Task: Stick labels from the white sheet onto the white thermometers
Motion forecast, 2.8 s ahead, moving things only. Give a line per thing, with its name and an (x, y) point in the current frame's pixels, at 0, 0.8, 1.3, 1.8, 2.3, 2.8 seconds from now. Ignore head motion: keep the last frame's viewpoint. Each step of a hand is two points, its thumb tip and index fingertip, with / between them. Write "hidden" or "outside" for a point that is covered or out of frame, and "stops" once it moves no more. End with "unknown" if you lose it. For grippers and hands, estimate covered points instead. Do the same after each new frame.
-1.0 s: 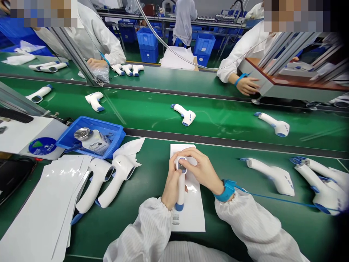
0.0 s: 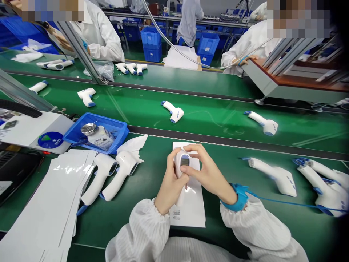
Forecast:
white infrared thermometer: (182, 167) (191, 105) (185, 105) stops
white infrared thermometer: (174, 111) (174, 111) (152, 126) (181, 184) (179, 174) (179, 171)
small display label: hidden hidden hidden (185, 152) (185, 151) (190, 187)
left hand: (189, 170)/(180, 150) (174, 163)/(177, 154) (150, 153)/(131, 133) (190, 175)/(176, 156) (185, 167)/(174, 151) (186, 167)/(176, 151)
right hand: (182, 163)/(185, 151) (177, 113)/(185, 108) (167, 129)/(164, 120) (189, 152)/(188, 151) (186, 146)/(184, 149) (193, 187)/(195, 189)

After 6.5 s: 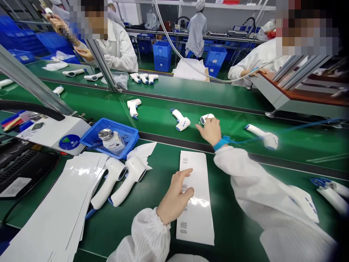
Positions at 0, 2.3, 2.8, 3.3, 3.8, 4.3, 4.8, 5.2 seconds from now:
white infrared thermometer: (206, 119) (160, 121) stops
white infrared thermometer: (181, 120) hidden hidden (132, 232) (189, 182) (191, 185) stops
small display label: hidden hidden (200, 213) (197, 223) (197, 207) (196, 179) stops

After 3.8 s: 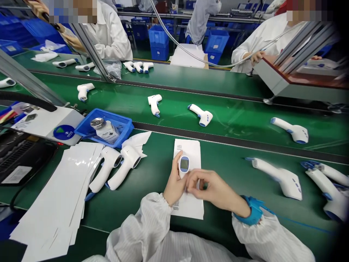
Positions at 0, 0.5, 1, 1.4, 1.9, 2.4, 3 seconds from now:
white infrared thermometer: (183, 169) (185, 172) (185, 172) (185, 173) (185, 172) (184, 169) (176, 163)
small display label: (186, 189) (186, 164) (186, 165) (187, 165) (186, 164) (185, 163) hidden
left hand: (192, 171)/(183, 152) (194, 176)/(183, 152) (192, 176)/(183, 152) (186, 169)/(181, 153) (186, 170)/(181, 153) (190, 183)/(183, 153) (188, 182)/(173, 143)
right hand: (190, 190)/(191, 192) (189, 161)/(190, 163) (189, 159)/(189, 162) (189, 159)/(189, 162) (189, 159)/(189, 161) (183, 168)/(182, 156) (190, 159)/(184, 157)

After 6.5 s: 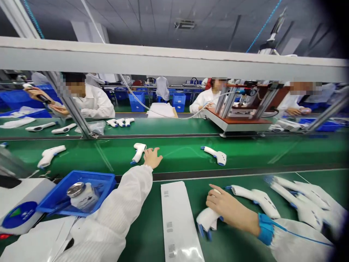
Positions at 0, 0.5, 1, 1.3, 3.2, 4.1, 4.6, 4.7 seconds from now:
white infrared thermometer: (205, 219) (221, 205) stops
white infrared thermometer: (213, 221) (256, 236) (254, 219) stops
white infrared thermometer: (216, 155) (216, 155) (216, 155) (201, 154) outside (163, 254) (172, 256) (174, 255)
small display label: hidden hidden hidden hidden hidden outside (179, 245) (177, 235)
left hand: (162, 155)/(158, 149) (168, 171)/(168, 163) (174, 187)/(178, 177) (168, 198)/(174, 185) outside (174, 235)/(164, 212) (184, 239)/(170, 214) (185, 241)/(171, 215)
right hand: (216, 212)/(209, 207) (264, 222)/(243, 218) (221, 167)/(223, 163) (197, 158)/(202, 148) (184, 220)/(183, 209) outside (184, 247)/(184, 253) (182, 233)/(183, 237)

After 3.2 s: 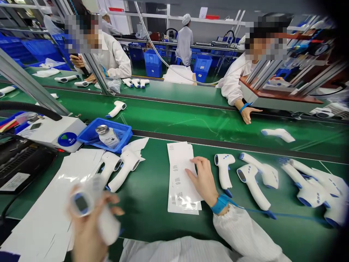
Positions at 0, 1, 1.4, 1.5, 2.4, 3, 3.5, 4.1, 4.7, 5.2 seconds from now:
white infrared thermometer: (94, 206) (172, 176) (178, 180) (180, 180) (179, 179) (178, 181) (176, 181) (179, 181) (174, 177) (164, 158)
small display label: hidden (178, 201) (181, 182) (181, 176) (181, 176) (180, 176) (179, 174) (181, 170) (175, 167) (171, 160)
left hand: (104, 193)/(82, 184) (179, 176)/(172, 161) (186, 180)/(177, 164) (187, 181)/(177, 165) (185, 185)/(177, 164) (180, 179)/(176, 164) (177, 172)/(177, 165) (184, 191)/(178, 158) (177, 182)/(168, 153) (169, 162)/(166, 153)
right hand: (188, 170)/(189, 163) (182, 199)/(181, 203) (186, 184)/(185, 187) (185, 176)/(186, 178) (183, 171)/(183, 173) (182, 170)/(182, 172) (183, 161)/(181, 165) (178, 165)/(175, 155) (182, 160)/(180, 157) (177, 162)/(179, 167)

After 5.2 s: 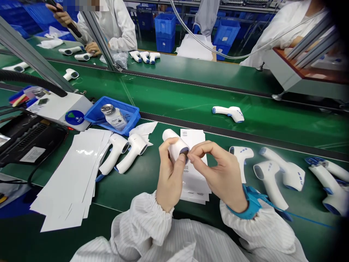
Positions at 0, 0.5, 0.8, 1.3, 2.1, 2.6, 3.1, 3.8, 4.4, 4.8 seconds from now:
white infrared thermometer: (176, 148) (177, 153) (178, 157) (178, 161) (182, 164) (182, 165) (183, 165) (183, 167) (180, 146) (197, 96)
left hand: (180, 152)/(178, 142) (177, 150)/(176, 140) (176, 152)/(175, 137) (179, 156)/(176, 139) (179, 155)/(180, 138) (182, 164)/(181, 139) (181, 166)/(181, 139) (187, 162)/(182, 139) (180, 158)/(169, 125) (172, 150)/(173, 142)
right hand: (191, 154)/(193, 160) (183, 156)/(192, 148) (183, 158)/(189, 148) (185, 151)/(186, 143) (185, 151)/(186, 145) (187, 150)/(188, 144) (188, 150)/(190, 146) (187, 154)/(189, 146) (175, 154)/(173, 139) (174, 100)/(180, 96)

